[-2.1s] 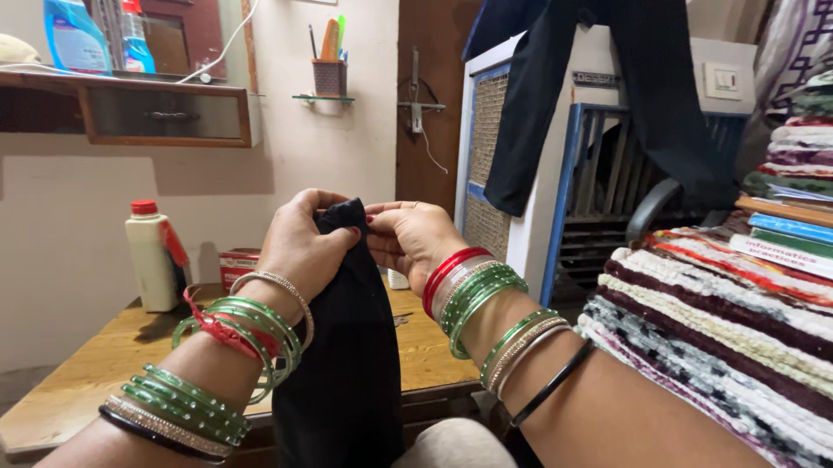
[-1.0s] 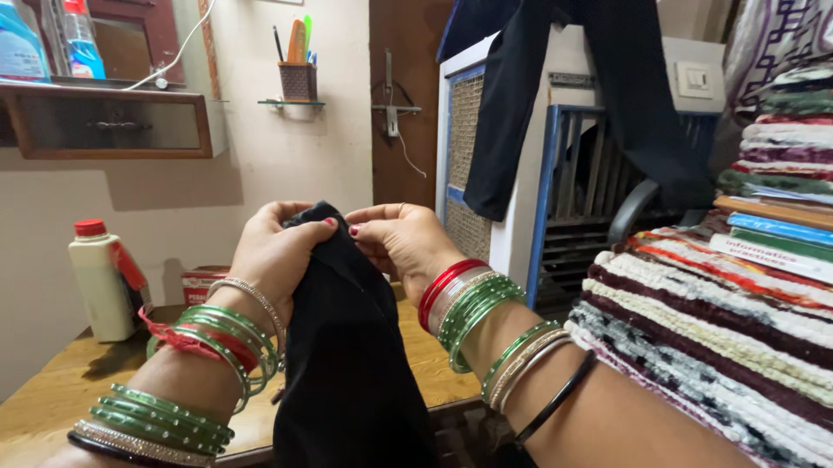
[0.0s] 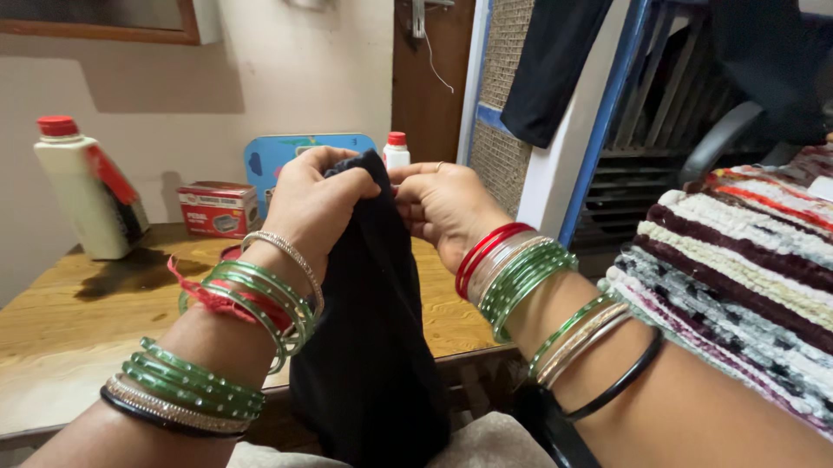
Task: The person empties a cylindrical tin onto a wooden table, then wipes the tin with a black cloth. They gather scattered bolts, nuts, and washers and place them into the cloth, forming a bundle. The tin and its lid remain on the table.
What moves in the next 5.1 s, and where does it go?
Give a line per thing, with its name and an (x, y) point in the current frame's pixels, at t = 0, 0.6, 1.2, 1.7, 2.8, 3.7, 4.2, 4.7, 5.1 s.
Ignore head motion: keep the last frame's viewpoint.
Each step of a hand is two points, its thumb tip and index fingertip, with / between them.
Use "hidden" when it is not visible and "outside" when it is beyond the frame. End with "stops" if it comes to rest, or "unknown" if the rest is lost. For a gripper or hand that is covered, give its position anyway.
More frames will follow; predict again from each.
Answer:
black cloth: (364, 319) (387, 311) (408, 293) (408, 308) (415, 321) (422, 315) stops
small rusty bolt: hidden hidden hidden hidden hidden hidden (431, 261) (521, 253) (515, 267)
left hand: (371, 185)/(365, 165) (387, 206)/(381, 191) (399, 234)/(387, 227) (387, 247)/(379, 236) (404, 253)/(392, 249) (415, 246)/(406, 243) (406, 250)/(405, 253) stops
right hand: (396, 190)/(381, 178) (402, 203)/(392, 201) (402, 235)/(393, 234) (408, 250)/(402, 246) (413, 253)/(407, 248) (427, 251)/(425, 253) (430, 246)/(427, 252) (520, 254)/(518, 249) (519, 275)/(511, 268)

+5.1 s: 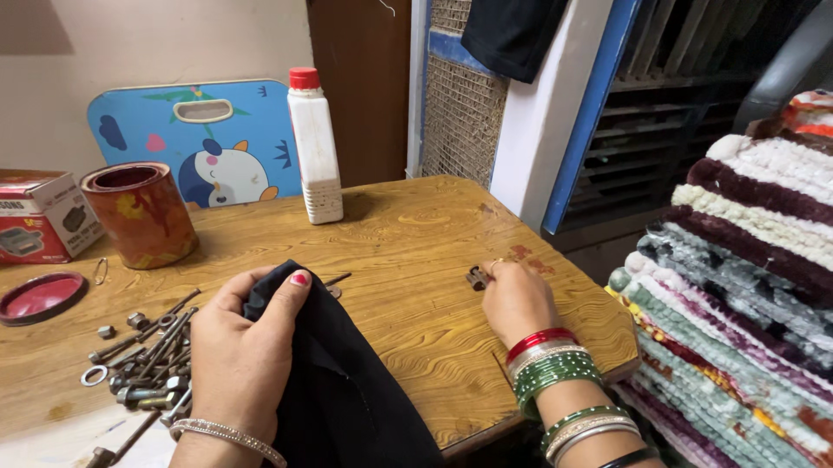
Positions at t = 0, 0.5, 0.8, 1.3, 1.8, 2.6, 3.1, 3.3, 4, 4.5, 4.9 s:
black cloth: (345, 383) (275, 405) (129, 447) outside outside (288, 426) (316, 439) (314, 416) (334, 441) (311, 414) (306, 412)
rusty bolt: hidden hidden hidden hidden hidden hidden (255, 296) (279, 285) hidden hidden hidden
left hand: (301, 277)/(301, 277) (180, 295)/(200, 292) (51, 333)/(91, 338) (23, 348)/(67, 353) (46, 340)/(85, 340) (225, 291)/(238, 283) (257, 300)/(275, 302) (287, 313)/(274, 294) (327, 318)/(305, 292) (255, 294)/(229, 268) (261, 304)/(217, 274)
right hand: (496, 278)/(484, 265) (415, 275)/(418, 250) (303, 317)/(307, 289) (213, 359)/(210, 337) (192, 360)/(193, 357) (265, 317)/(256, 316) (288, 308)/(282, 308) (299, 303)/(295, 296) (316, 290)/(312, 286) (298, 305)/(291, 294) (308, 309)/(299, 303)

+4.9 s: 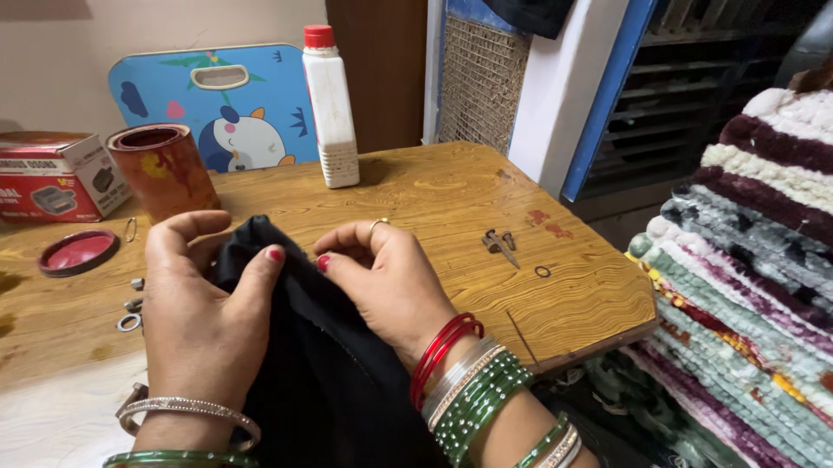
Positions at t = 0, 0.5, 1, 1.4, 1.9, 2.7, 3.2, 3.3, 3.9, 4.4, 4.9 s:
black cloth: (323, 358) (332, 381) (317, 378) (313, 350) (323, 345) (247, 369) (97, 400) (98, 400) (90, 390) (103, 392) (101, 390)
rusty bolt: hidden hidden (392, 192) (504, 170) (509, 241) (507, 245) stops
left hand: (277, 252)/(233, 221) (320, 277)/(295, 271) (284, 277)/(262, 293) (273, 260)/(260, 256) (283, 265)/(271, 267) (199, 280)/(229, 281) (26, 336)/(63, 323) (33, 334)/(68, 322) (8, 310)/(27, 314) (18, 306)/(26, 313) (15, 312)/(5, 299)
right hand: (323, 259)/(314, 254) (323, 260)/(311, 251) (406, 172)/(395, 168) (496, 194)/(500, 181) (513, 226)/(515, 221) (435, 217)/(441, 199) (246, 273)/(257, 263) (242, 270)/(253, 255) (254, 257)/(258, 251) (207, 286)/(226, 276) (227, 238)/(234, 241)

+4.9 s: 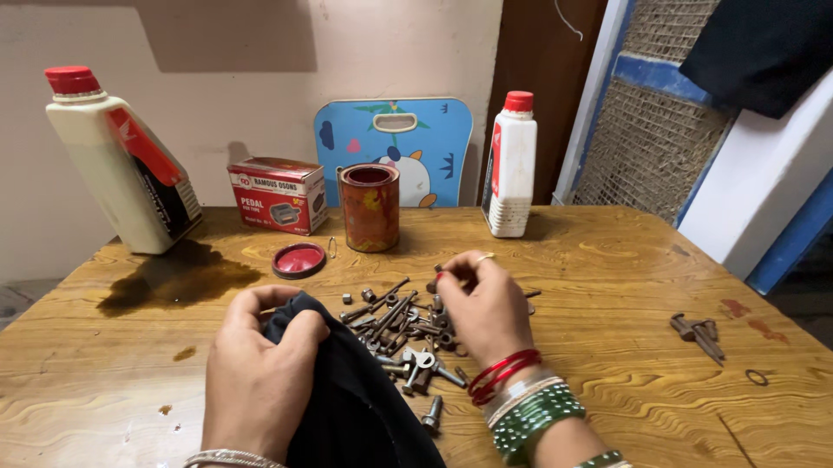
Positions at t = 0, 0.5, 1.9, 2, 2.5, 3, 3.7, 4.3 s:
black cloth: (354, 396) (437, 392) (567, 424) (571, 427) (548, 417) (571, 432) (577, 431) (546, 428)
short rusty bolt: (445, 273) (503, 304) (592, 308) (599, 309) hidden hidden (615, 303) (577, 319)
left hand: (313, 316)/(299, 303) (404, 321)/(399, 285) (540, 304)/(520, 279) (562, 317)/(541, 282) (527, 289)/(518, 308) (560, 325)/(542, 305) (533, 298)/(524, 303) (522, 309)/(513, 298)
right hand: (440, 278)/(442, 281) (524, 295)/(509, 293) (560, 321)/(550, 305) (561, 321)/(559, 300) (560, 322)/(547, 308) (560, 304)/(555, 300) (600, 296)/(587, 296) (566, 319)/(551, 311)

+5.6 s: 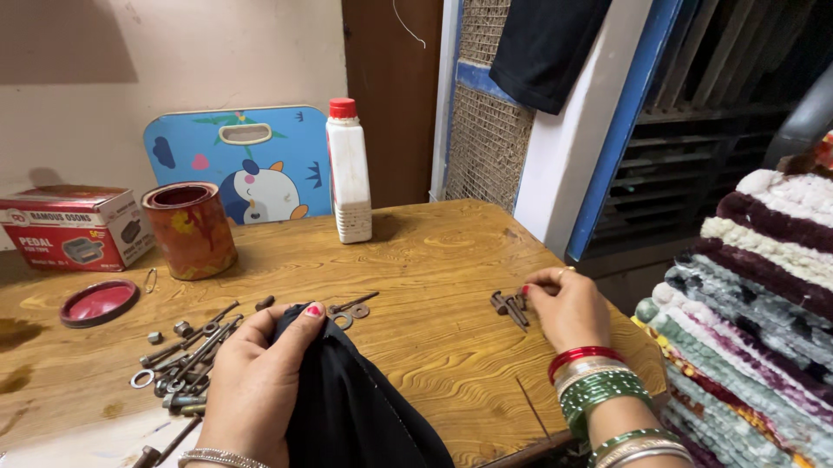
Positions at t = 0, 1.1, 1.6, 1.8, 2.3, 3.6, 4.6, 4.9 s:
black cloth: (354, 403) outside outside outside outside (249, 434) (270, 438) (264, 433)
dark hex bolt: hidden hidden hidden (239, 404) (239, 407) (273, 367) (274, 331) hidden
left hand: (313, 310)/(320, 313) outside/(20, 355) outside/(31, 377) outside/(14, 375) outside/(14, 363) (222, 328)/(229, 306) (238, 341)/(251, 313) (254, 345)/(243, 318)
right hand: (526, 286)/(528, 284) (325, 300)/(332, 276) (189, 400)/(201, 379) (224, 373)/(233, 366) (226, 423)/(223, 400) (260, 340)/(245, 328) (283, 322)/(286, 312) (279, 323)/(272, 320)

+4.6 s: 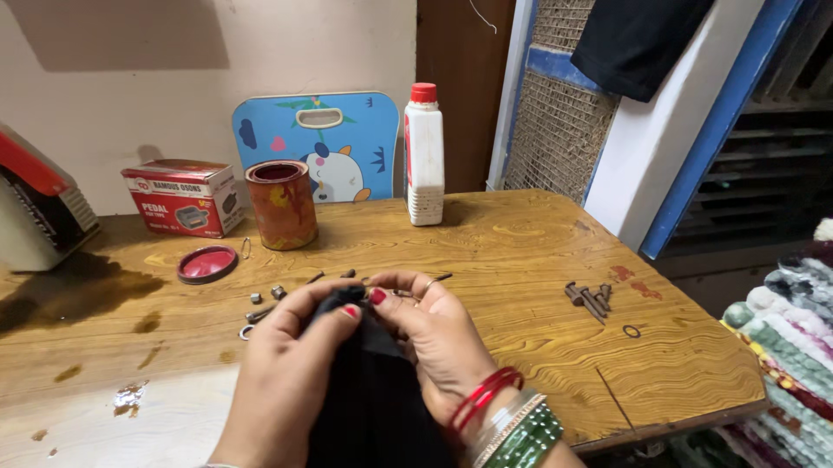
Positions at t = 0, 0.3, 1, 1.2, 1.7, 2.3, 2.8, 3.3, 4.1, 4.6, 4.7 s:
black cloth: (371, 396) (365, 391) (394, 407) (399, 409) (368, 406) (379, 426) (382, 426) (358, 421) (364, 423) (389, 430) (390, 428)
dark hex bolt: (368, 300) hidden hidden hidden (408, 272) (362, 285) (355, 297) (350, 304) hidden hidden hidden
left hand: (346, 304)/(353, 281) (358, 310)/(346, 284) (372, 332)/(370, 271) (379, 321)/(372, 281) (345, 297)/(320, 265) (350, 306)/(328, 281) (359, 325)/(350, 303) (332, 305)/(337, 302) (350, 304)/(349, 305) (370, 317)/(353, 306) (371, 312)/(348, 315)
right hand: (382, 291)/(382, 283) (379, 292)/(371, 289) (386, 295)/(380, 290) (385, 294)/(381, 287) (422, 259)/(411, 269) (381, 288)/(378, 289) (373, 300)/(367, 309) (368, 300)/(361, 297) (367, 299)/(355, 294) (378, 288)/(370, 302) (378, 287)/(370, 301)

